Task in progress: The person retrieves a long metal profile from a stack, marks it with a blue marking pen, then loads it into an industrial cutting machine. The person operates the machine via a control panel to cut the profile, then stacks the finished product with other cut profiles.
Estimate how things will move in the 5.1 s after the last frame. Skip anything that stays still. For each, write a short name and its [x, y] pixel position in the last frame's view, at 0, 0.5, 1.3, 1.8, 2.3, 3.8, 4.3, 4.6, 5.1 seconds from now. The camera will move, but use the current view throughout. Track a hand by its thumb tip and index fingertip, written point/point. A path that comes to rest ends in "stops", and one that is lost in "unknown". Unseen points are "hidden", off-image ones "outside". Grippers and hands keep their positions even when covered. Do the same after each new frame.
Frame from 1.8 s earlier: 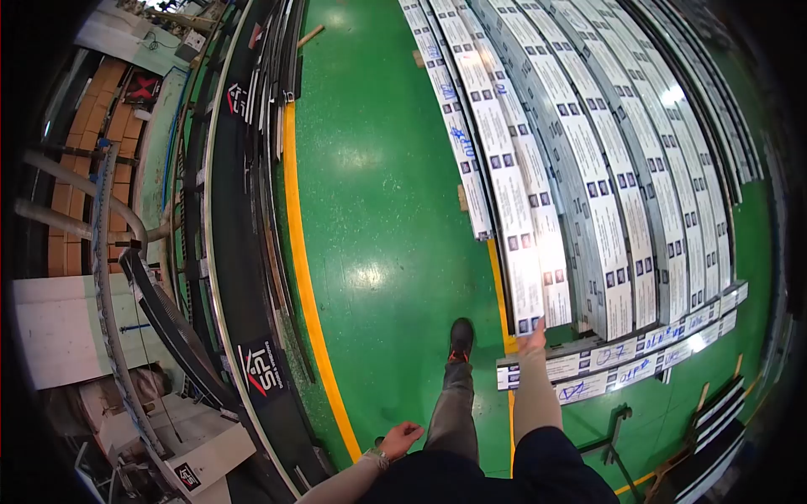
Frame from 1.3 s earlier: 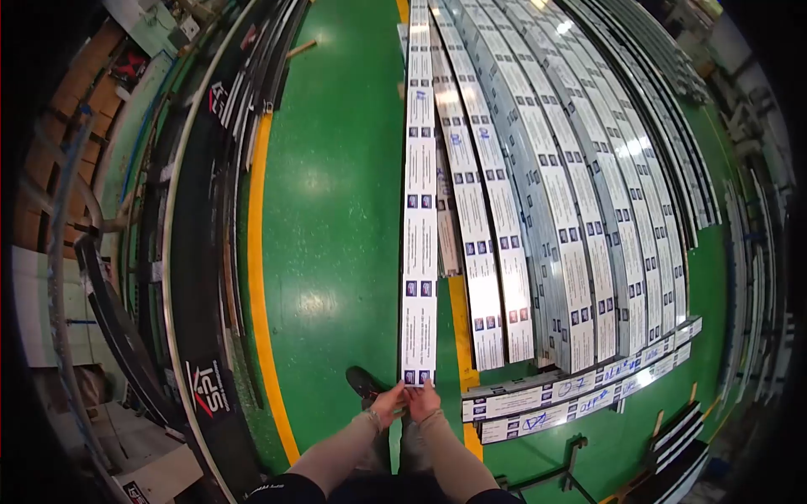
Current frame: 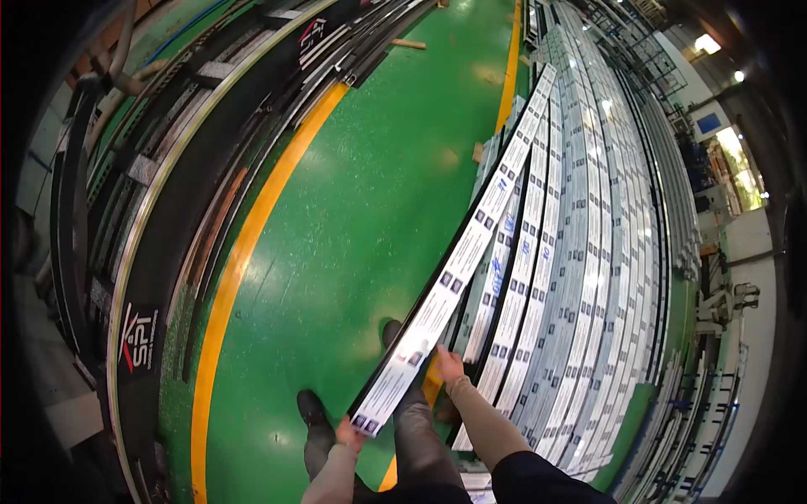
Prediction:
long black metal profile with white film: [482, 227] [487, 210] outside hidden hidden hidden hidden hidden hidden
right hand: [440, 346]/[439, 355] [477, 244]/[459, 251] outside unknown

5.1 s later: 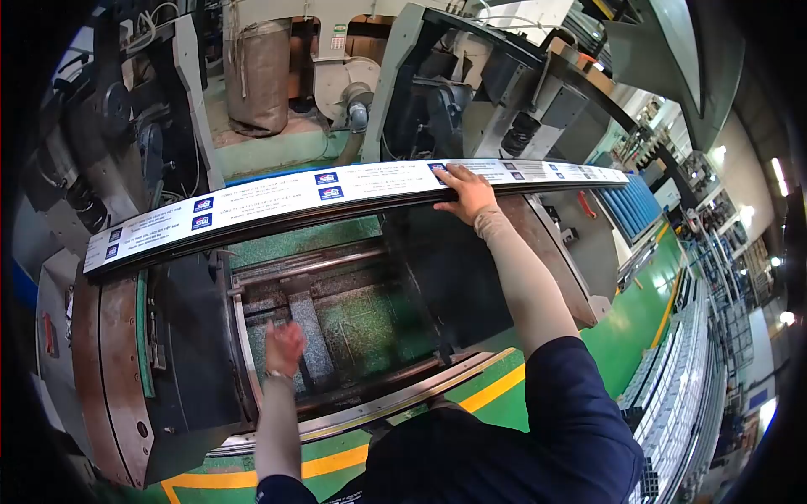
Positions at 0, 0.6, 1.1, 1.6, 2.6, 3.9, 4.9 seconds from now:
long black metal profile with white film: [467, 176] [490, 170] stops
blue marking pen: hidden hidden hidden [512, 368] [310, 240] [251, 160] [373, 149]
left hand: [269, 321]/[284, 327] [396, 412]/[395, 418] [385, 390]/[378, 396] [445, 418]/[438, 422] outside outside outside
right hand: [439, 206]/[439, 167] [466, 415]/[466, 411] [483, 422]/[471, 419] [513, 375]/[510, 371] [290, 252]/[286, 246] [235, 179]/[256, 176] [353, 161]/[366, 160]

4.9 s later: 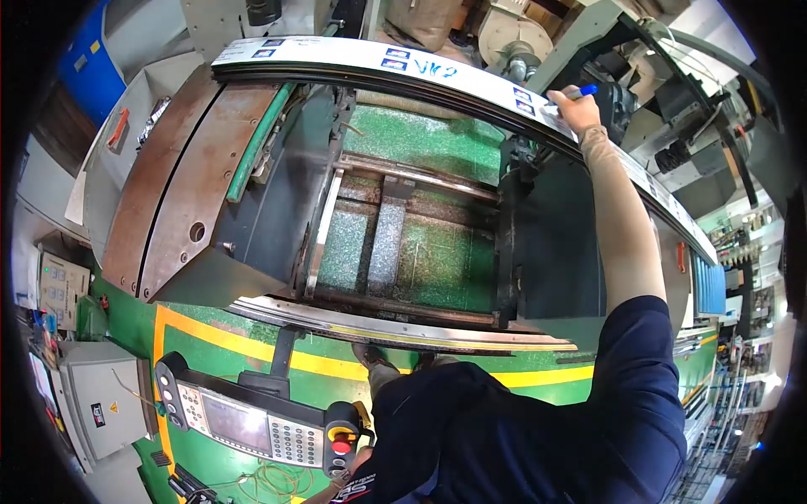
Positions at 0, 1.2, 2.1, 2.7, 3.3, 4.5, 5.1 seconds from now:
blue marking pen: [571, 96] [597, 117] [701, 406] [722, 348] [706, 229] [697, 213] [705, 227]
left hand: [389, 458]/[383, 455] [391, 457]/[385, 453] [495, 460]/[491, 454] [575, 429]/[570, 423] [579, 430]/[574, 431] [599, 409]/[594, 408] [591, 406]/[585, 405]
right hand: [552, 95]/[559, 101] [583, 116]/[593, 125] [704, 394]/[700, 395] [722, 339]/[721, 337] [702, 228]/[699, 226] [694, 218]/[693, 214] [702, 228]/[700, 227]

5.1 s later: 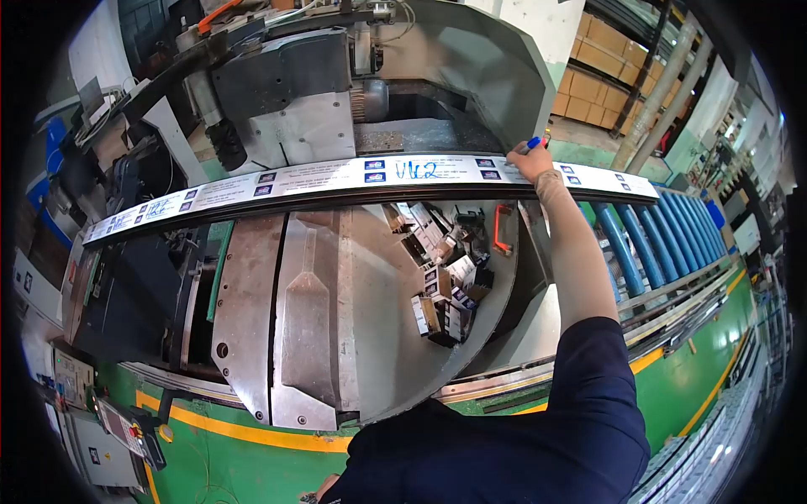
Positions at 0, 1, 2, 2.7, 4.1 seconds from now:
blue marking pen: [526, 149] [552, 147] [464, 470] outside hidden
left hand: [352, 483]/[348, 480] [356, 477]/[351, 473] [410, 450]/[414, 456] outside [136, 472]/[137, 472]
right hand: [508, 155]/[521, 156] [538, 155]/[551, 157] [448, 463]/[448, 464] outside outside/[227, 503]

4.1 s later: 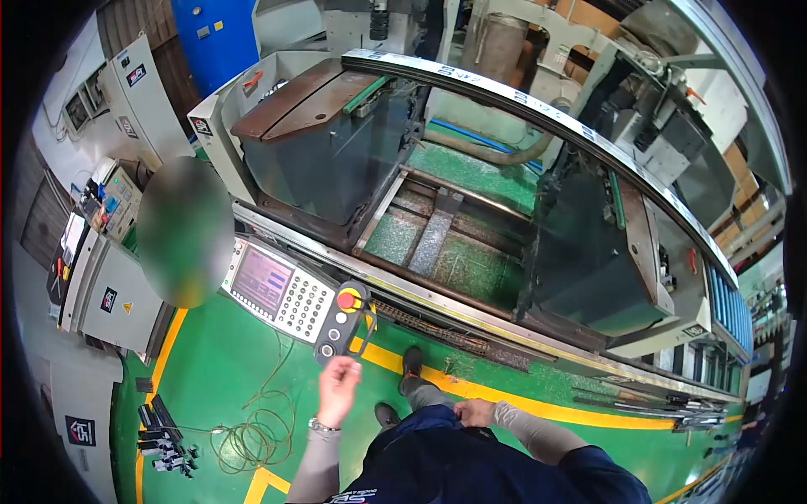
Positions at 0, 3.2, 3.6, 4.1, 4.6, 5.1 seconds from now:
long black metal profile with white film: [630, 164] [598, 151] [595, 144] [561, 119] [526, 97] [588, 139]
left hand: [357, 367]/[356, 367] [258, 218]/[257, 233] [215, 266]/[227, 274] unknown
right hand: [459, 425]/[455, 418] [532, 113]/[550, 110] [532, 114]/[542, 97] unknown

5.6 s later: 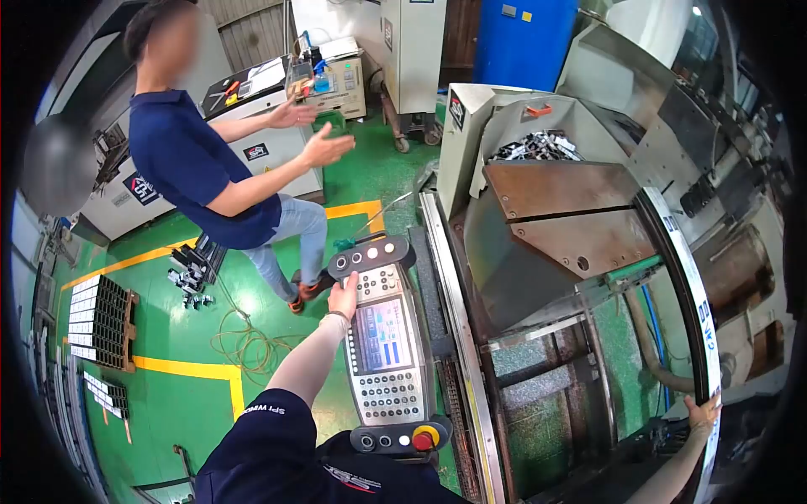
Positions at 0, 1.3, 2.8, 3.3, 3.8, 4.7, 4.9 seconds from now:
long black metal profile with white film: [709, 447] [714, 446] hidden hidden hidden [714, 427] [714, 424]

